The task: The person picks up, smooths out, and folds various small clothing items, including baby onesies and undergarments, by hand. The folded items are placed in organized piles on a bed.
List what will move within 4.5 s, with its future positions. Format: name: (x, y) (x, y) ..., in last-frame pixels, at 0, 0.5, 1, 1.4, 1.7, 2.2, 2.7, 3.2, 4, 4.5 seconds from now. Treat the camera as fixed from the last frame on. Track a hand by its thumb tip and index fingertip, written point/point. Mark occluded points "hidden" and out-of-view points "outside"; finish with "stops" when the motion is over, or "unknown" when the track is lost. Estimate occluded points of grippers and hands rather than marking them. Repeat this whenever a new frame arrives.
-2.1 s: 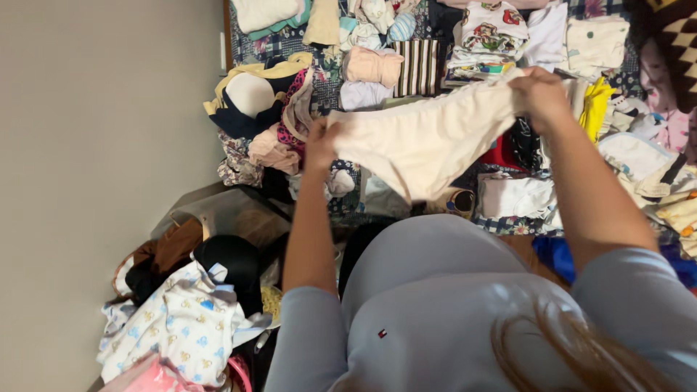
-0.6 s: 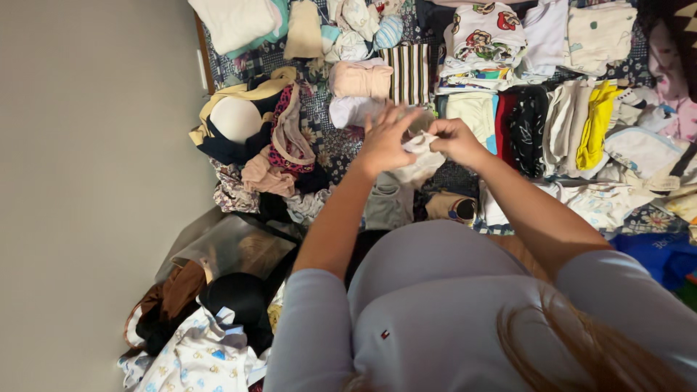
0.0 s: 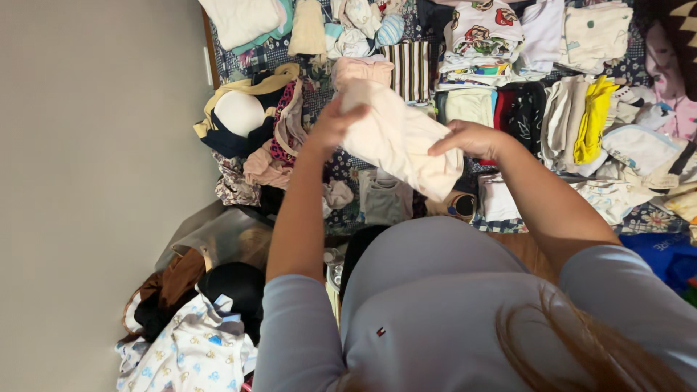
cream underwear: (399, 139) (400, 131) (425, 133) (424, 135) (421, 133) (410, 123) (393, 130) (387, 141) (390, 160) (394, 166)
left hand: (367, 109)/(366, 93) (368, 119)/(359, 107) (422, 138)/(409, 115) (417, 137)/(411, 125) (409, 136)/(407, 118) (398, 136)/(399, 124) (385, 130)/(392, 132) (375, 125)/(381, 123) (370, 154)/(370, 146) (395, 179)/(382, 146)
right hand: (432, 153)/(435, 140) (442, 129)/(437, 124) (443, 141)/(437, 134) (438, 145)/(427, 146) (437, 141)/(424, 142) (418, 147)/(406, 136) (404, 139)/(390, 129) (405, 155)/(395, 143) (410, 169)/(398, 159) (401, 163)/(394, 156)

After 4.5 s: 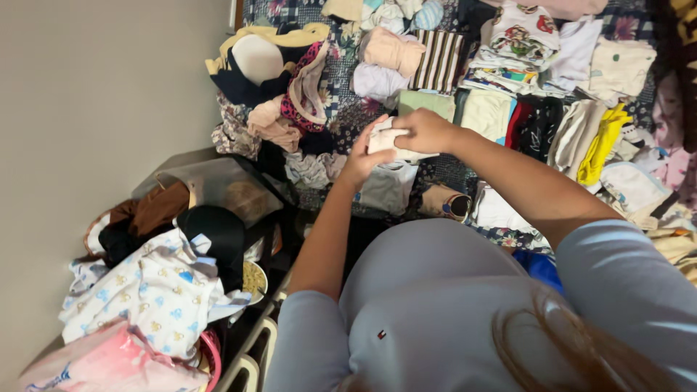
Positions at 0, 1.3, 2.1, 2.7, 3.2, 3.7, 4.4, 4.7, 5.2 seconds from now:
cream underwear: (392, 143) (355, 115) (351, 100) stops
pink leopard-print underwear: (306, 89) (302, 90) (289, 91) (372, 78) (372, 87) (377, 90) (370, 80) (380, 87) (404, 71)
left hand: (389, 155)/(386, 121) (306, 137)/(308, 134) (241, 77)/(236, 75) (311, 93)/(318, 95) (288, 90)/(291, 94) (308, 102)/(307, 91) (278, 85)/(288, 71) (300, 94)/(305, 98) (310, 87)/(306, 82)
right hand: (399, 145)/(395, 137) (357, 128)/(360, 123) (327, 86)/(324, 87) (429, 44)/(439, 35) (449, 51)/(450, 41) (443, 71)/(431, 56) (457, 89)/(440, 81) (459, 75)/(468, 62) (502, 52)/(499, 34)

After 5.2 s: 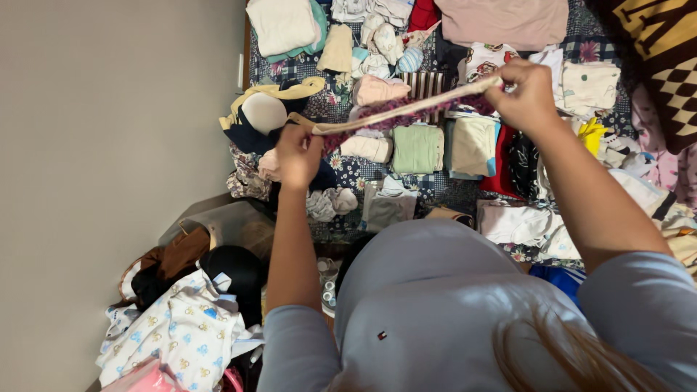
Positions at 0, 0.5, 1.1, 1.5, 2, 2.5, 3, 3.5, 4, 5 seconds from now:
pink leopard-print underwear: (403, 113) (424, 151) (405, 156) (404, 160) (404, 160) (417, 162) (413, 166) (405, 163) (400, 153) (419, 150)
left hand: (318, 136)/(314, 133) (361, 142)/(363, 144) (385, 144)/(386, 143) (391, 147)/(388, 145) (386, 145)/(385, 145) (428, 163)/(425, 145) (408, 155)/(408, 110) (407, 134)/(408, 125) (386, 145)/(383, 131) (410, 156)/(412, 149)
right hand: (491, 89)/(486, 74) (488, 111)/(491, 111) (408, 155)/(410, 134) (400, 137)/(396, 122) (404, 139)/(396, 129) (428, 135)/(430, 138) (426, 153)/(429, 145) (406, 167)/(400, 153) (431, 167)/(422, 162) (427, 159)/(418, 155)

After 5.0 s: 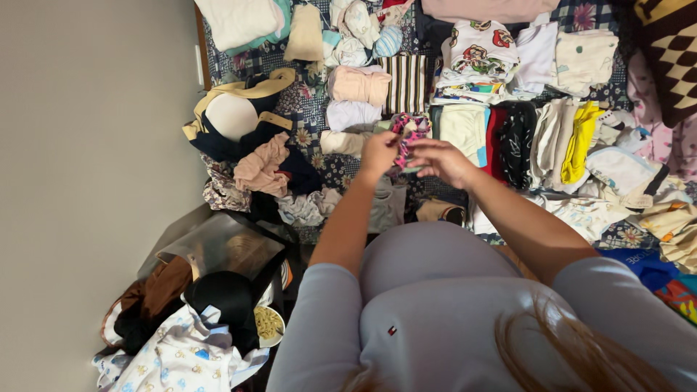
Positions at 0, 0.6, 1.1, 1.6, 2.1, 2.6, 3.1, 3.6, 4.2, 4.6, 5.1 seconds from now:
pink leopard-print underwear: (408, 139) (392, 147) (390, 150) (362, 165) (339, 182) (313, 162) (329, 138) (313, 150) stops
peach underwear: (262, 167) (262, 167) (262, 167) (262, 167) (262, 167) (262, 167) (263, 163) (275, 165) (310, 131) (344, 137) (342, 153)
left hand: (399, 144)/(400, 136) (384, 146)/(391, 145) (393, 124)/(398, 124) (360, 143)/(363, 130) (331, 165)/(340, 159) (307, 163)/(310, 156) (266, 174)/(262, 174) (252, 154)/(253, 153) (218, 167)/(229, 157) (290, 158)/(306, 148) (332, 159)/(332, 135)
right hand: (418, 150)/(408, 145) (403, 156)/(395, 148) (401, 166)/(397, 160) (380, 158)/(371, 152) (348, 172)/(347, 164) (330, 153)/(337, 147) (352, 141)/(346, 119) (276, 174)/(271, 151) (376, 78)/(362, 82) (382, 60)/(365, 48) (342, 131)/(311, 114)

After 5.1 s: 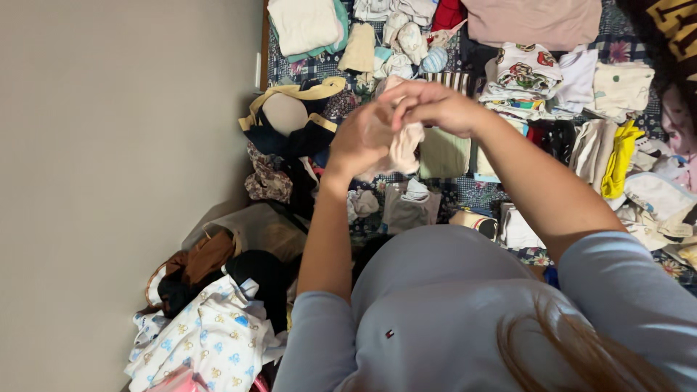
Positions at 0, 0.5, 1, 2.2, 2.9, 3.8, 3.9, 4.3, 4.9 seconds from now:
peach underwear: (399, 144) (398, 145) (400, 141) (410, 111) (435, 148) (434, 152) (431, 152) (432, 154) (442, 156)
left hand: (391, 147)/(393, 126) (374, 137)/(372, 139) (347, 142)/(333, 157) (315, 137)/(312, 130) (393, 136)/(391, 141) (404, 132)/(403, 137) (397, 134)/(397, 137) (410, 132)/(410, 133) (448, 155)/(455, 138)
right hand: (407, 120)/(382, 102) (405, 119)/(391, 106) (454, 120)/(466, 115) (505, 62)/(502, 67) (491, 126)/(491, 123) (419, 157)/(427, 143) (427, 148)/(435, 144) (423, 150)/(421, 137) (452, 129)/(457, 131)

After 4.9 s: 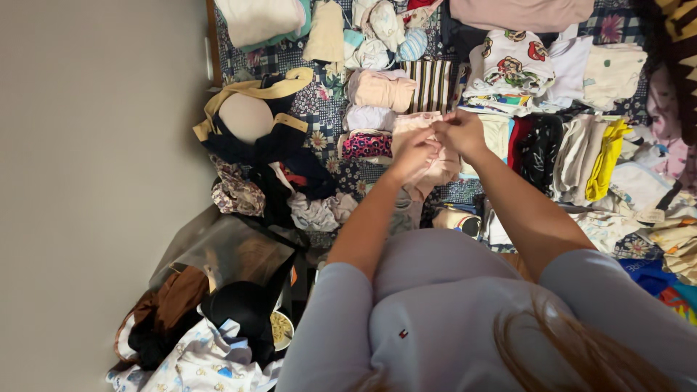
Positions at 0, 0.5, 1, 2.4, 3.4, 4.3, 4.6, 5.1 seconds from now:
peach underwear: (425, 150) (417, 173) (399, 171) (439, 153) (411, 164) (377, 169) (365, 197) (374, 184)
left hand: (432, 150)/(437, 131) (420, 167)/(417, 150) (368, 149)/(373, 130) (427, 163)/(425, 143) (403, 149)/(406, 153) (360, 162)/(358, 155) (350, 179)/(349, 173) (351, 167)/(355, 167)
right hand: (435, 124)/(440, 126) (428, 152)/(429, 138) (439, 180)/(430, 178) (450, 165)/(444, 166) (421, 160)/(411, 153) (384, 169)/(391, 163) (368, 196)/(358, 192) (366, 176)/(381, 169)

